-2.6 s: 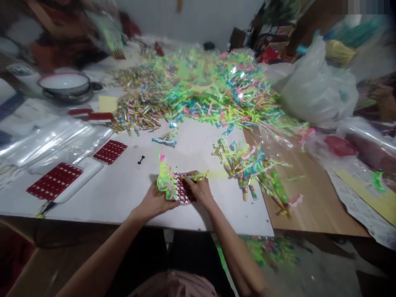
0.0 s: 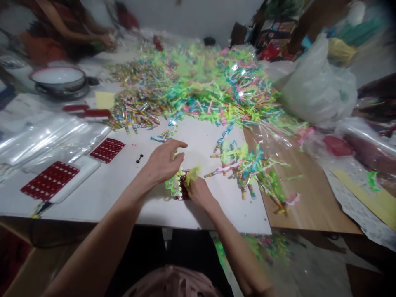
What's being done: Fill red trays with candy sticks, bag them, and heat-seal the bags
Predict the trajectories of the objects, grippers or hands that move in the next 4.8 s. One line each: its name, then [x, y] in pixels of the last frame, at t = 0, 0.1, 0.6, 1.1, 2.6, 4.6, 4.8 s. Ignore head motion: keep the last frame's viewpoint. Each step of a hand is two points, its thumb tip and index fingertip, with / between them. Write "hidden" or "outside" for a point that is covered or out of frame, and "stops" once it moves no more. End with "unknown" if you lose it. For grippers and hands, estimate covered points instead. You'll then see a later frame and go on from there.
yellow-green candy stick: [192, 175] [180, 174] [188, 176] hidden hidden hidden hidden
pink candy stick: [222, 170] [222, 170] [222, 170] [222, 170] [208, 174] [182, 186] [182, 186]
left hand: [183, 152]/[187, 145] [181, 151]/[189, 149] [195, 154]/[190, 156] [184, 156]/[188, 154] [176, 162]/[187, 154] [188, 158]/[188, 154] [187, 155]/[190, 151]
right hand: [186, 181]/[183, 181] [185, 183]/[182, 180] [182, 185]/[179, 182] [216, 145]/[213, 143] [212, 192]/[208, 186] unknown

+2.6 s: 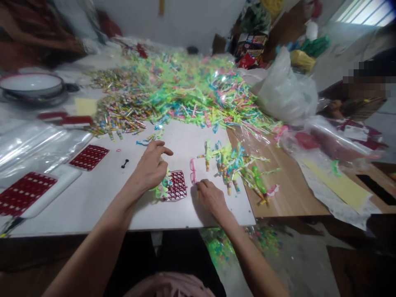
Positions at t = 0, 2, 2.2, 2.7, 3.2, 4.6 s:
pink candy stick: [193, 173] [165, 184] [165, 184] [165, 184] [165, 184] hidden
green candy stick: hidden [208, 158] [207, 154] [198, 190] [174, 190] hidden
left hand: [162, 164]/[172, 156] [172, 159]/[173, 156] [171, 156]/[175, 153] [168, 156]/[174, 153] [168, 155]/[173, 153] [180, 160]/[176, 154]

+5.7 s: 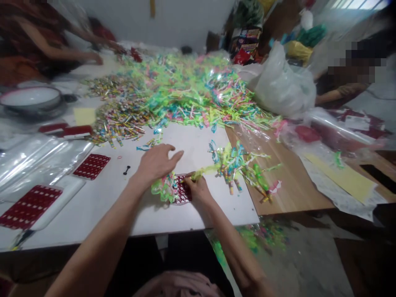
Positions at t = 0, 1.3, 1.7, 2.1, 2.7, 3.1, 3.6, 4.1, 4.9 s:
blue candy stick: [215, 154] [202, 172] [179, 177] hidden hidden hidden hidden hidden hidden
yellow-green candy stick: hidden hidden hidden [217, 156] [207, 168] [191, 182] hidden hidden hidden
yellow-green candy stick: hidden hidden hidden hidden hidden hidden [221, 161] [205, 182] hidden
left hand: [178, 149]/[173, 148] [174, 154]/[179, 149] [179, 155]/[178, 151] [180, 155]/[178, 153] [176, 153]/[178, 152] [181, 153]/[180, 153] [179, 157]/[178, 154] stops
right hand: [186, 177]/[186, 177] [187, 179]/[183, 178] [189, 179]/[187, 178] [218, 167]/[214, 158] [191, 181]/[194, 178] [184, 186]/[181, 185] [222, 173]/[224, 166] [186, 188]/[183, 188] [189, 182]/[190, 173]

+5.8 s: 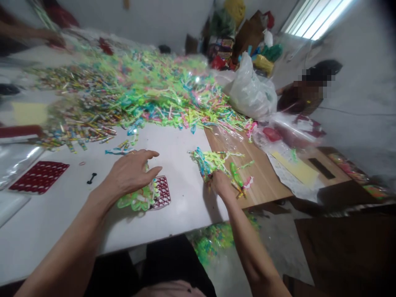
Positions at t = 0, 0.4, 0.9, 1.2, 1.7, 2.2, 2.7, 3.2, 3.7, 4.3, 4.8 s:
blue candy stick: [205, 167] [185, 161] [169, 210] [163, 206] [154, 198] stops
green candy stick: hidden hidden hidden [211, 175] [205, 160] hidden hidden hidden hidden hidden hidden
blue candy stick: hidden hidden [196, 164] [196, 164] [196, 164] [196, 164] [193, 158] [186, 180] [158, 180] hidden hidden
green candy stick: hidden hidden hidden hidden hidden hidden hidden [202, 167] [202, 167] [185, 171] [180, 179]
left hand: [160, 165]/[157, 155] [156, 164]/[156, 155] [153, 164]/[154, 156] [155, 161]/[155, 154] [161, 163]/[162, 157] [164, 163]/[161, 155] [157, 160]/[159, 157] [156, 161]/[160, 158] [160, 160]/[159, 157] [152, 142]/[150, 140] [165, 158]/[162, 158]
right hand: [212, 177]/[211, 178] [180, 184]/[182, 181] [159, 204]/[159, 204] unknown

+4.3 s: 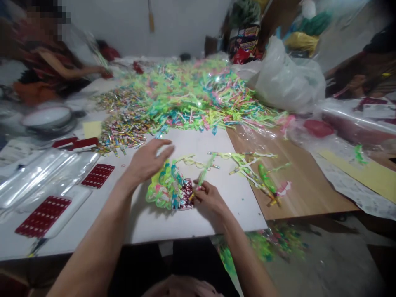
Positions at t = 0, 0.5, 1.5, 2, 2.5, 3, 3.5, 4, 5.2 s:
green candy stick: [204, 174] [200, 182] hidden hidden hidden hidden hidden hidden hidden
yellow-green candy stick: [203, 164] [203, 164] [191, 180] [185, 188] hidden hidden hidden hidden hidden
yellow-green candy stick: [184, 159] [184, 159] [184, 159] [184, 159] [194, 151] [199, 163] [190, 190] hidden hidden
pink candy stick: [283, 190] [283, 190] [283, 190] [283, 190] [283, 190] [283, 190] [283, 190] [284, 189] [184, 197]
pale yellow candy stick: [231, 156] [231, 156] [231, 156] [231, 156] [231, 156] [231, 156] [231, 156] [231, 156] [221, 152]
left hand: [171, 147]/[170, 145] [184, 161]/[183, 161] [183, 161]/[181, 161] [184, 167]/[179, 163] [174, 163]/[176, 161] [172, 163]/[176, 161] [175, 163]/[177, 161] [179, 163]/[179, 160] [185, 164]/[188, 163]

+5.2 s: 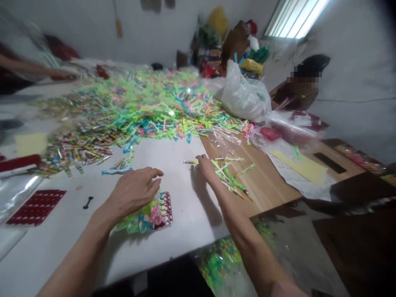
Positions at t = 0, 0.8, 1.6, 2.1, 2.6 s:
pale yellow candy stick: [194, 163] [182, 184] [164, 192] hidden hidden
yellow-green candy stick: hidden hidden [215, 175] [195, 173] [180, 200]
left hand: [157, 180]/[161, 177] [157, 175]/[155, 171] [164, 173]/[161, 170] [166, 174]/[162, 168] [171, 174]/[163, 172]
right hand: [198, 169]/[195, 165] [188, 194]/[189, 185] [170, 195]/[168, 194] [196, 182]/[199, 171] [172, 200]/[168, 201]

